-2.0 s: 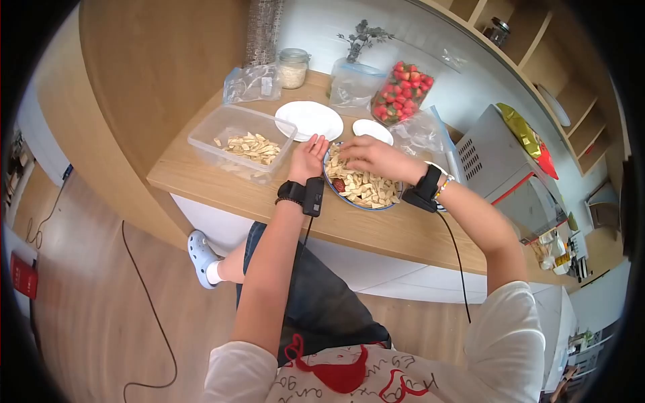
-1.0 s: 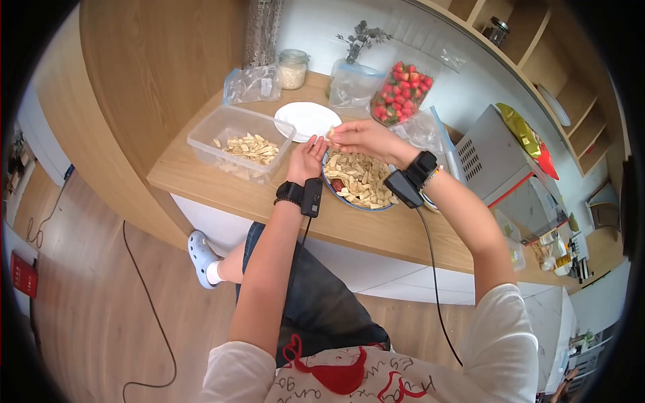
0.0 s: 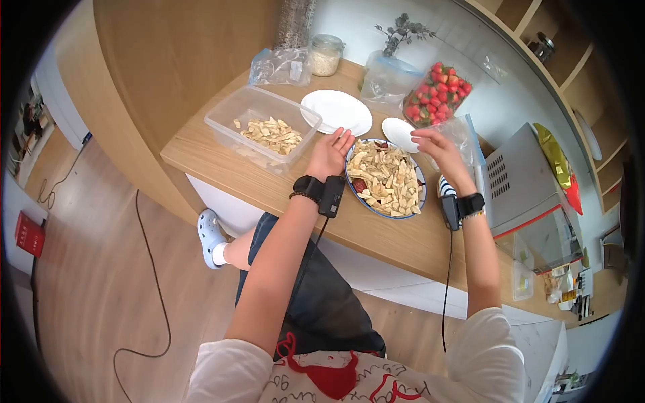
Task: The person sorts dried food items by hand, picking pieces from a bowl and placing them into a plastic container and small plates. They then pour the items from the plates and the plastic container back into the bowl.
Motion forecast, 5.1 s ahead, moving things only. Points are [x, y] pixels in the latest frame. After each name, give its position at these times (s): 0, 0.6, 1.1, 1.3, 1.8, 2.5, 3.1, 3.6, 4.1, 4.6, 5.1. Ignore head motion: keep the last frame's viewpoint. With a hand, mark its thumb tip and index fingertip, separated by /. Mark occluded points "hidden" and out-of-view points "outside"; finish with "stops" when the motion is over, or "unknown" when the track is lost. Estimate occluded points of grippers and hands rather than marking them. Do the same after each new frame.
bunch of pale dried root slices: hidden hidden hidden hidden [405, 173] [411, 149] [277, 109] hidden hidden hidden hidden
left hand: [334, 133]/[342, 129] [336, 134]/[343, 129] [372, 135]/[375, 129] [407, 185]/[417, 172] [402, 186]/[412, 176] [416, 151]/[411, 150] [281, 99]/[275, 106] [270, 96]/[261, 95] [404, 211]/[420, 197] [404, 205]/[417, 202] [386, 130]/[388, 121]
right hand: [421, 141]/[415, 133] [408, 195]/[411, 163] [424, 175]/[419, 160] [435, 168]/[425, 163] [430, 170]/[421, 168] stops

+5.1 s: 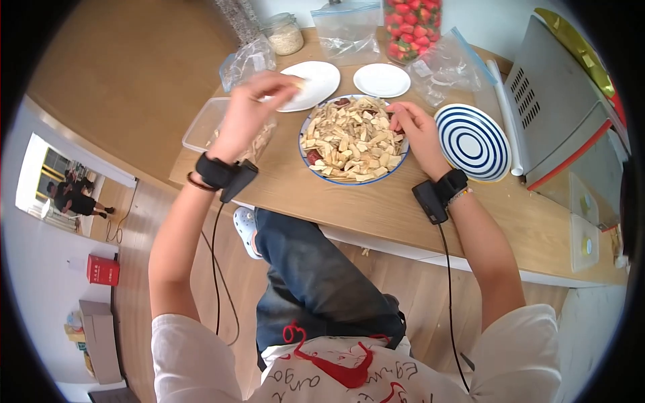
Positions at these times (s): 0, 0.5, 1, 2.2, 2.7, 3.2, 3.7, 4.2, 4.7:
left hand: [290, 92]/[293, 81] [239, 107]/[239, 96] [386, 177]/[409, 168] [356, 120]/[367, 113] [200, 105]/[201, 101] [219, 101]/[220, 97] [347, 169]/[361, 144] [345, 124]/[346, 118] [212, 110]/[217, 110]

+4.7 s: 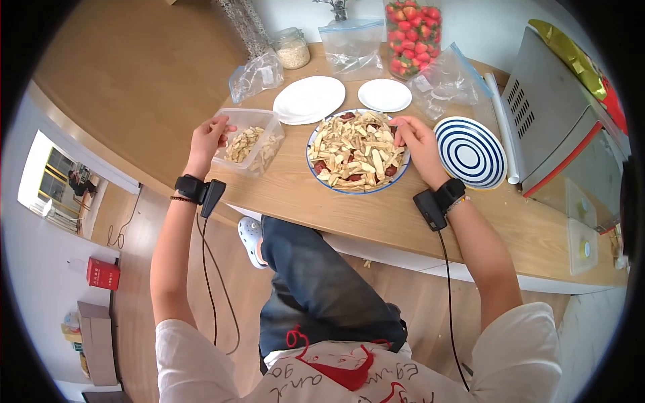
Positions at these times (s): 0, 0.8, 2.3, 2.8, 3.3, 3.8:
left hand: [224, 120]/[229, 120] [349, 166]/[360, 144] [240, 116]/[240, 103] [357, 175]/[378, 151] [369, 169]/[383, 165] [305, 113]/[309, 102]

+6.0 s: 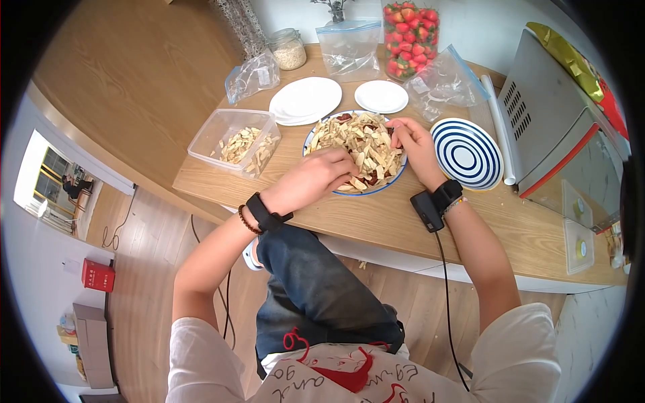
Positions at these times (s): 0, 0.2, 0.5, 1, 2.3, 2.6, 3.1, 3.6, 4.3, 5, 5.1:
pale dried root slices: hidden hidden hidden hidden hidden hidden hidden hidden [320, 134] [233, 118] hidden
left hand: [350, 179]/[354, 173] [347, 174]/[351, 169] [350, 167]/[356, 157] [357, 172]/[366, 160] [354, 168]/[356, 161] [355, 160]/[357, 153] [240, 119]/[234, 113] [321, 147]/[320, 130] [318, 140]/[318, 135] [225, 118]/[228, 114] [221, 121]/[224, 115]

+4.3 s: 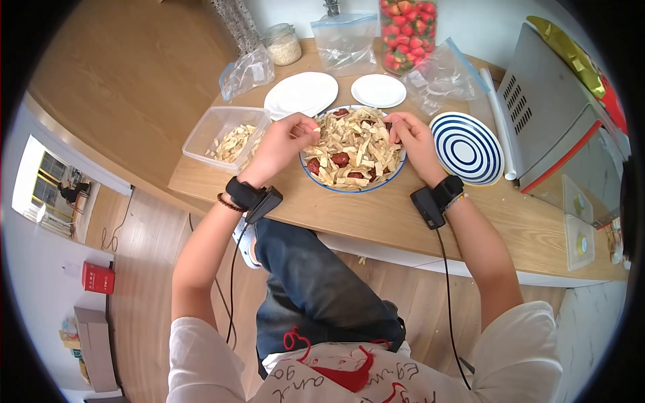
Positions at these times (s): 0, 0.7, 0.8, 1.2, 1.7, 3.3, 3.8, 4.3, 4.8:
pale dried root slices: [316, 130] [226, 116] hidden hidden hidden hidden hidden hidden hidden
left hand: [315, 136]/[314, 131] [218, 116]/[221, 112] [214, 120]/[217, 113] [286, 139]/[288, 129] [307, 141]/[308, 128] [235, 129]/[231, 128] [272, 134]/[270, 125] [334, 161]/[332, 150] [327, 152]/[327, 144]

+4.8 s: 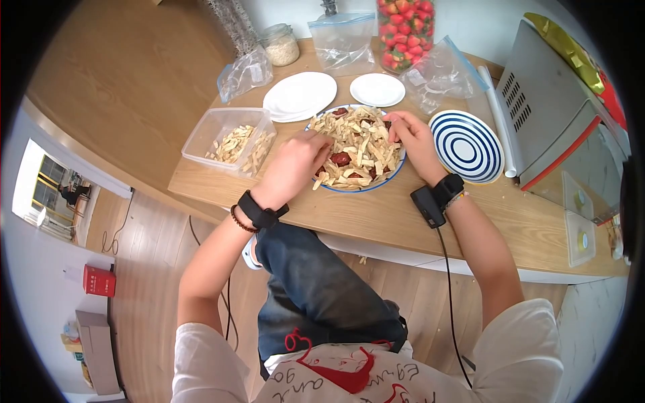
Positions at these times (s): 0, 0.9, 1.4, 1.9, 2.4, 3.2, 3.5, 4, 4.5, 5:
thin pale dried root slice: [317, 184] [317, 184] [317, 184] [273, 160] [235, 141] hidden hidden hidden hidden hidden
left hand: [327, 151]/[326, 143] [228, 108]/[225, 101] [295, 174]/[302, 149] [317, 191]/[325, 181] [247, 132]/[251, 121] [304, 106]/[311, 101] [299, 97]/[310, 89] [280, 101]/[294, 93] stops

